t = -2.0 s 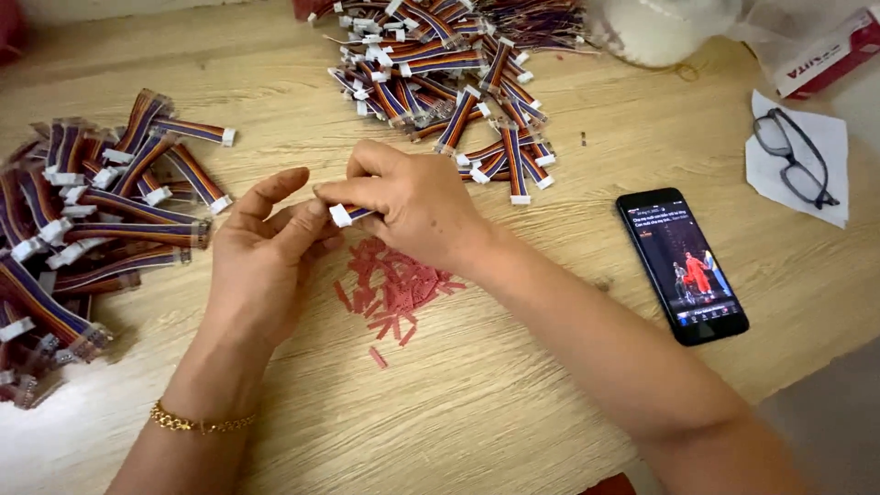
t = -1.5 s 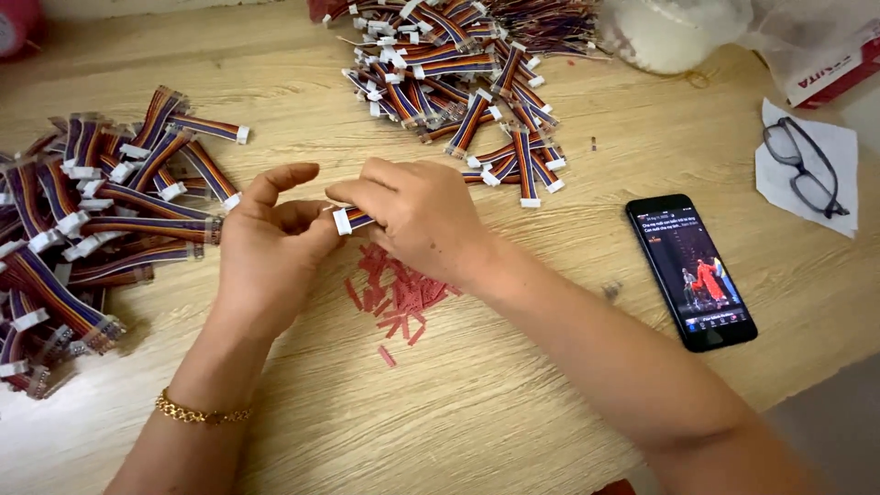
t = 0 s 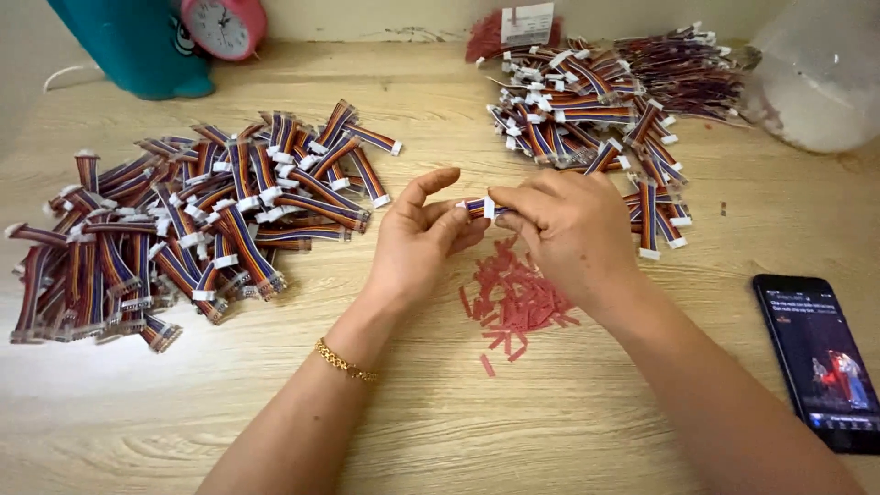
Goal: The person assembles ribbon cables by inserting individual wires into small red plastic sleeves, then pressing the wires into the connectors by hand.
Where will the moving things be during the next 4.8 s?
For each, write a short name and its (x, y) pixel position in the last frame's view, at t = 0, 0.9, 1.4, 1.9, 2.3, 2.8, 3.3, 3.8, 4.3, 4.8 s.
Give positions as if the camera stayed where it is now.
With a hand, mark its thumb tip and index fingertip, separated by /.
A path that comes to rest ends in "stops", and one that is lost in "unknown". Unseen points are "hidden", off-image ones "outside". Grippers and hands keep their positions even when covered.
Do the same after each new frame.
multicolored ribbon cable with white connector: (476, 208) (478, 220) (479, 226) (477, 206) (480, 221) (481, 228) (479, 229) (437, 141) (260, 112) (260, 112)
multicolored ribbon cable with white connector: (503, 210) (491, 225) (485, 237) (503, 204) (498, 223) (495, 229) (493, 228) (505, 206) (489, 223) (461, 201)
left hand: (463, 211)/(454, 174) (471, 220)/(472, 189) (477, 223)/(484, 205) (458, 209)/(465, 189) (474, 220)/(480, 200) (477, 228)/(484, 210) (483, 227)/(490, 209) (395, 173)/(390, 149) (481, 221)/(479, 199) (419, 188)/(418, 174)
right hand: (501, 213)/(490, 198) (492, 224)/(489, 216) (481, 228)/(480, 225) (511, 211)/(500, 205) (505, 225)/(509, 229) (499, 229)/(503, 237) (499, 230)/(507, 238) (511, 209)/(502, 211) (497, 231)/(489, 225) (512, 240)/(513, 230)

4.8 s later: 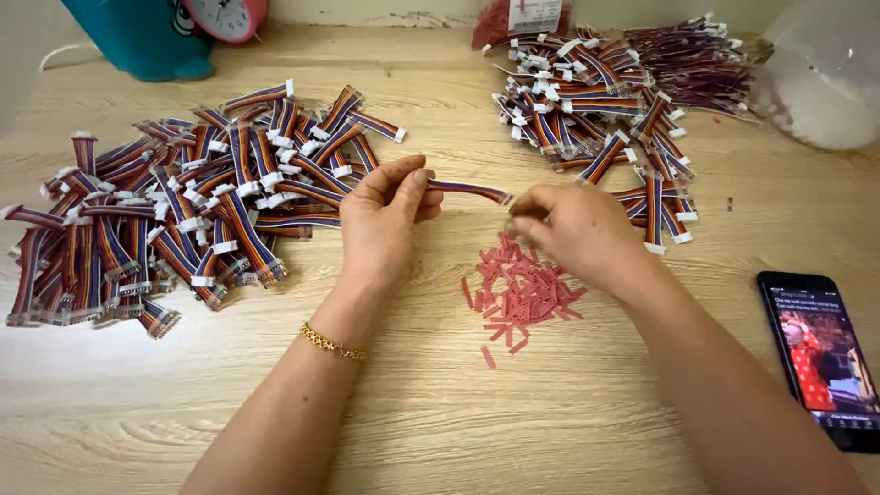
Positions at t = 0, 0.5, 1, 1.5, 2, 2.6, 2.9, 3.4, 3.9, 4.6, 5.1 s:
multicolored ribbon cable with white connector: (463, 188) (468, 192) (470, 197) (465, 198) (470, 186) (466, 192) (476, 201) (474, 200) (477, 199) (493, 208) (492, 210)
left hand: (421, 175)/(420, 161) (427, 178)/(429, 165) (431, 177)/(432, 164) (428, 180)/(429, 169) (427, 178)/(426, 167) (440, 190)/(437, 169) (452, 197)/(448, 177) (459, 196)/(455, 176) (466, 197)/(459, 179) (477, 206)/(467, 179) (474, 205)/(467, 180)
right hand: (515, 228)/(516, 218) (501, 240)/(507, 233) (500, 253)/(505, 243) (498, 263)/(502, 254) (497, 239)/(490, 230) (488, 224)/(482, 204) (499, 212)/(493, 207) (490, 233)/(484, 201) (488, 226)/(488, 193) (495, 217)/(485, 192) (488, 211)/(480, 189)

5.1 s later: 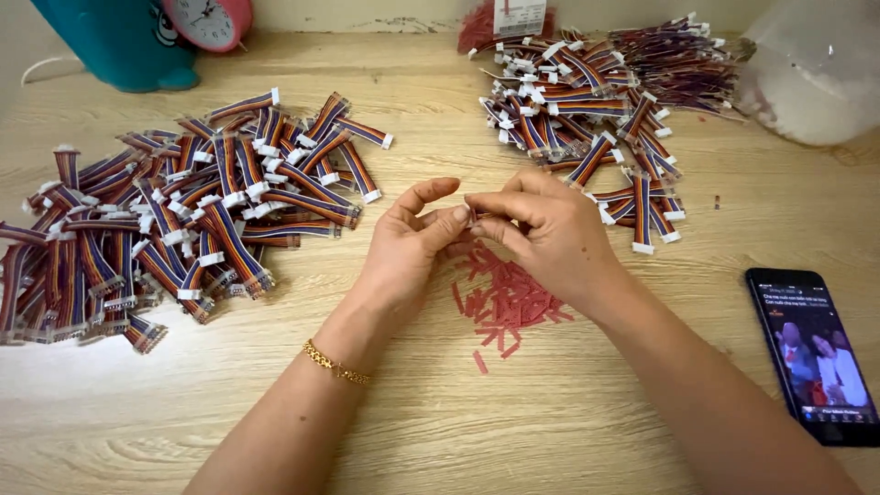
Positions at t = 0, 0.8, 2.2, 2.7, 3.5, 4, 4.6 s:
multicolored ribbon cable with white connector: (480, 216) (481, 219) (476, 188) (485, 194) (491, 197) (490, 193) (479, 215)
multicolored ribbon cable with white connector: (619, 194) (619, 194) (588, 209) (586, 217) (552, 171) (675, 97) (506, 214)
left hand: (462, 211)/(455, 186) (464, 216)/(453, 189) (426, 199)/(431, 175) (437, 206)/(440, 182) (445, 208)/(450, 183) (445, 207)/(451, 186) (470, 218)/(470, 193)
right hand: (476, 218)/(467, 196) (479, 221)/(469, 203) (576, 220)/(571, 200) (565, 232)/(572, 214) (543, 194)/(540, 173) (669, 78)/(677, 75) (506, 216)/(513, 223)

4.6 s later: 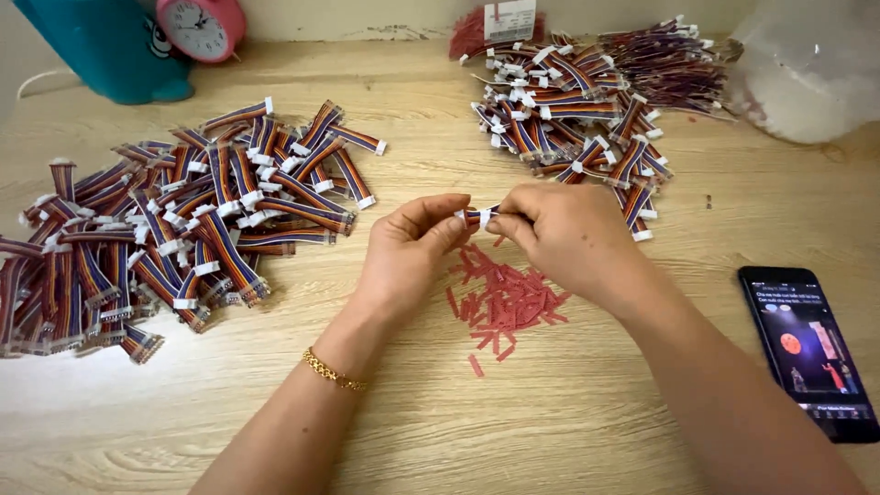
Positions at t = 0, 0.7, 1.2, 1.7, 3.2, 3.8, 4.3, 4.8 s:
multicolored ribbon cable with white connector: (473, 217) (470, 226) (465, 222) (467, 221) (311, 160) stops
multicolored ribbon cable with white connector: (498, 216) (487, 226) (486, 220) (489, 218) (485, 224) (458, 183) (472, 192) (478, 195)
left hand: (464, 221)/(464, 196) (471, 227)/(476, 206) (469, 227)/(473, 206) (464, 224)/(467, 201) (400, 178)/(390, 148) (415, 196)/(415, 177) (430, 200)/(431, 181) (434, 203)/(435, 184)
right hand: (499, 218)/(506, 225) (487, 222)/(488, 231) (485, 219)/(486, 225) (491, 217)/(499, 229) (487, 229)/(484, 219) (482, 301)/(496, 266) (491, 280)/(493, 276) (488, 240)/(487, 239)

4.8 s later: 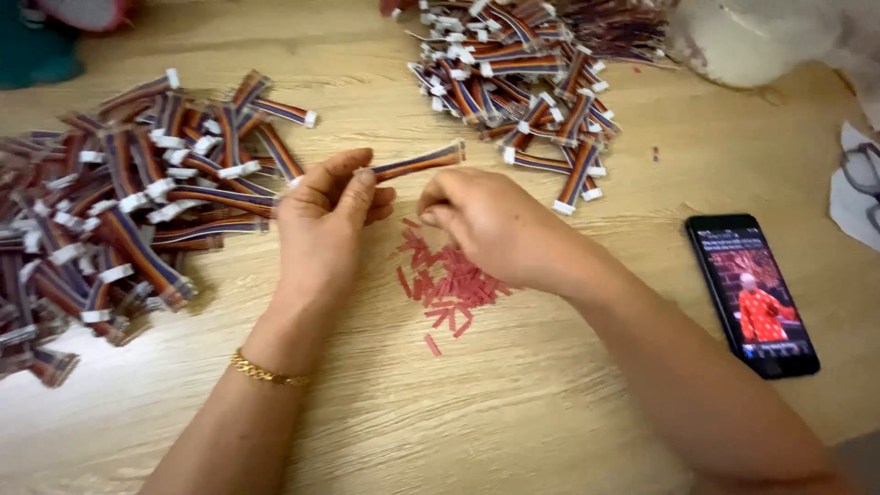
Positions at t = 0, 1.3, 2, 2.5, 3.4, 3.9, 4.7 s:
multicolored ribbon cable with white connector: (414, 164) (412, 186) (414, 187) (414, 185) (418, 186) (428, 193) (433, 193)
small red plastic sleeve: hidden (434, 192) (430, 185) (433, 183) (425, 187) (409, 194) (413, 195)
left hand: (369, 176)/(368, 155) (392, 187)/(395, 169) (399, 189)/(400, 170) (399, 189)/(402, 170) (406, 189)/(397, 164) (409, 196)/(393, 162) (404, 195)/(385, 150)
right hand: (428, 211)/(428, 210) (435, 204)/(428, 183) (437, 194)/(431, 186) (435, 189)/(433, 175) (431, 201)/(418, 173) (415, 205)/(409, 182) (418, 207)/(421, 184)

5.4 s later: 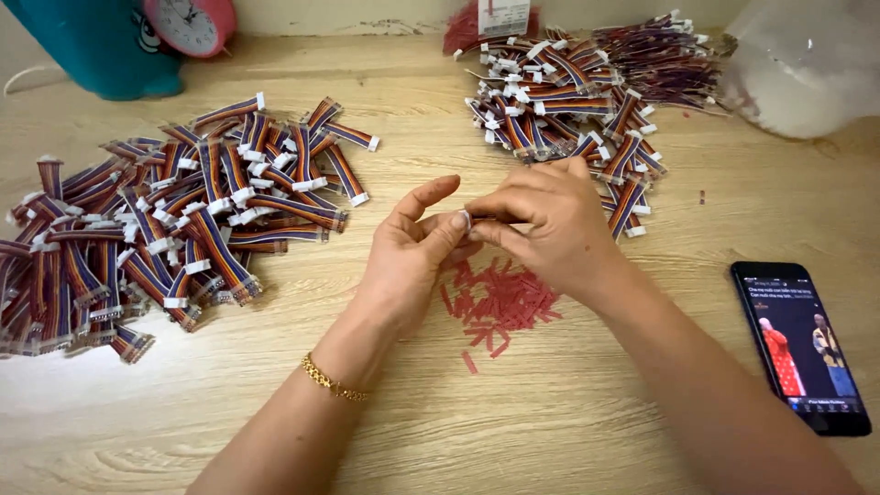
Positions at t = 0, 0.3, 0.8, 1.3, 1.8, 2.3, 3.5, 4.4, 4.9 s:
multicolored ribbon cable with white connector: (481, 220) (477, 219) (481, 212) (470, 193) (484, 203) (471, 216) (469, 209) (467, 208) (292, 138)
multicolored ribbon cable with white connector: hidden hidden (579, 196) (581, 172) (614, 108) (496, 218) (494, 209) (488, 206) (555, 218)
left hand: (462, 219)/(455, 185) (462, 224)/(448, 186) (432, 208)/(440, 186) (421, 202)/(425, 179) (433, 208)/(440, 185) (461, 219)/(467, 199) (456, 214)/(461, 193) (467, 205)/(470, 183) (289, 161)/(272, 135)
right hand: (467, 221)/(470, 208) (466, 226)/(465, 208) (588, 197)/(587, 189) (581, 178)/(579, 172) (620, 109)/(610, 113) (498, 220)/(522, 229) (502, 208)/(505, 218) (487, 208)/(496, 219) (549, 240)/(554, 224)

